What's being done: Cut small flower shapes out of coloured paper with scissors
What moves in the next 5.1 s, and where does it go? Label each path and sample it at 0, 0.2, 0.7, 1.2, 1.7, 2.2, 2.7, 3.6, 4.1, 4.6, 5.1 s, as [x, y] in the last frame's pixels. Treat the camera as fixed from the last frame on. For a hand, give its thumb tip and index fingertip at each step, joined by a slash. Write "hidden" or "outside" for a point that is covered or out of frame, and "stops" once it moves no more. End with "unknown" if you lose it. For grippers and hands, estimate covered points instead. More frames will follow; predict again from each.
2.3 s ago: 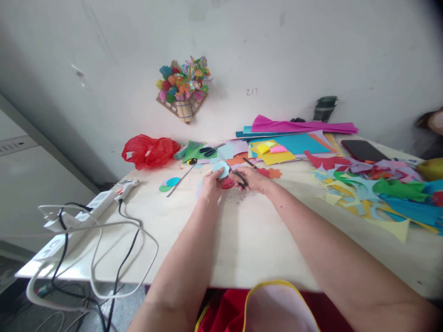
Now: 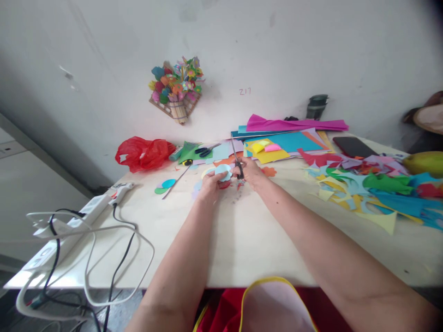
light blue paper flower: [224, 172] [222, 171] [219, 168] stops
black-handled scissors: [237, 163] [238, 163] [236, 170] [234, 172] stops
left hand: [229, 172]/[225, 171] [228, 171]/[223, 170] [225, 167]/[219, 168] stops
right hand: [226, 168]/[232, 163] [228, 168]/[233, 163] [227, 175]/[233, 176] [224, 179]/[234, 182] [226, 178]/[234, 181] [226, 178]/[235, 181] [227, 179]/[235, 182] [229, 180]/[236, 182] [227, 180]/[234, 181] stops

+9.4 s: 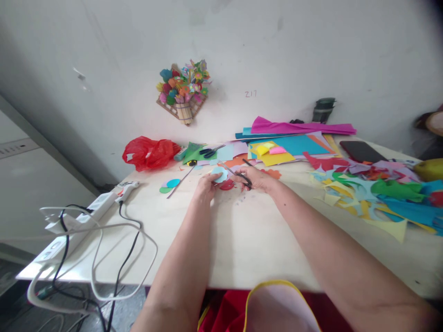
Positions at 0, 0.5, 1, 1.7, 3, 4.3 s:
light blue paper flower: [220, 174] [227, 178] [232, 183] [231, 177] [221, 169] [220, 168]
black-handled scissors: [238, 175] [243, 166] [241, 168] [242, 167] [240, 170] [237, 174]
left hand: [222, 173]/[218, 170] [230, 179]/[226, 175] [238, 185]/[230, 182] [236, 182]/[231, 177] [226, 173]/[221, 170] [224, 173]/[220, 168]
right hand: [227, 180]/[233, 179] [235, 174]/[238, 168] [236, 178]/[236, 168] [236, 176]/[238, 167] [228, 175]/[234, 174] [228, 180]/[237, 183]

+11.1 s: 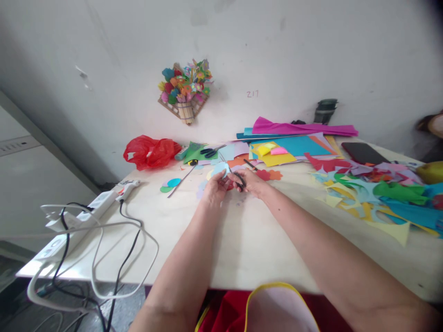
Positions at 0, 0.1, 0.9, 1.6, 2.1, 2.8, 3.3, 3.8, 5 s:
light blue paper flower: [221, 169] [221, 169] [223, 170] [227, 172] [233, 176] [233, 175] [230, 172] [227, 171] [226, 171]
black-handled scissors: [234, 175] [234, 175] [245, 168] [246, 164] [245, 163] [245, 164] [247, 163] [244, 171] [244, 174]
left hand: [225, 171]/[222, 170] [225, 172]/[222, 170] [226, 173]/[222, 169] [231, 175]/[227, 171] [237, 181]/[233, 176] [238, 178]/[234, 175] [236, 176]/[231, 173] [234, 173]/[229, 172] [232, 175]/[229, 172]
right hand: [223, 176]/[232, 180] [222, 175]/[232, 180] [232, 172]/[239, 172] [234, 172]/[240, 167] [239, 173]/[240, 165] [234, 170]/[240, 162] [234, 168]/[242, 164] [234, 179]/[240, 178] [234, 180]/[243, 182]

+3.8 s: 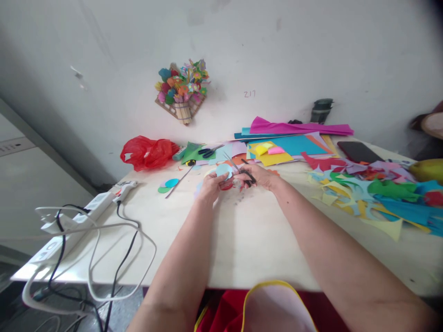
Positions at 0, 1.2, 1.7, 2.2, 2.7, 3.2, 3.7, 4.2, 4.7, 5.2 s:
black-handled scissors: [242, 171] [241, 174] [244, 176] [244, 176] stops
right hand: [231, 178]/[238, 178] [232, 179]/[240, 182] [232, 181]/[242, 184] [234, 182]/[242, 184] [234, 183]/[242, 185] [236, 182]/[242, 184] [235, 184]/[242, 185] [238, 184]/[242, 185] stops

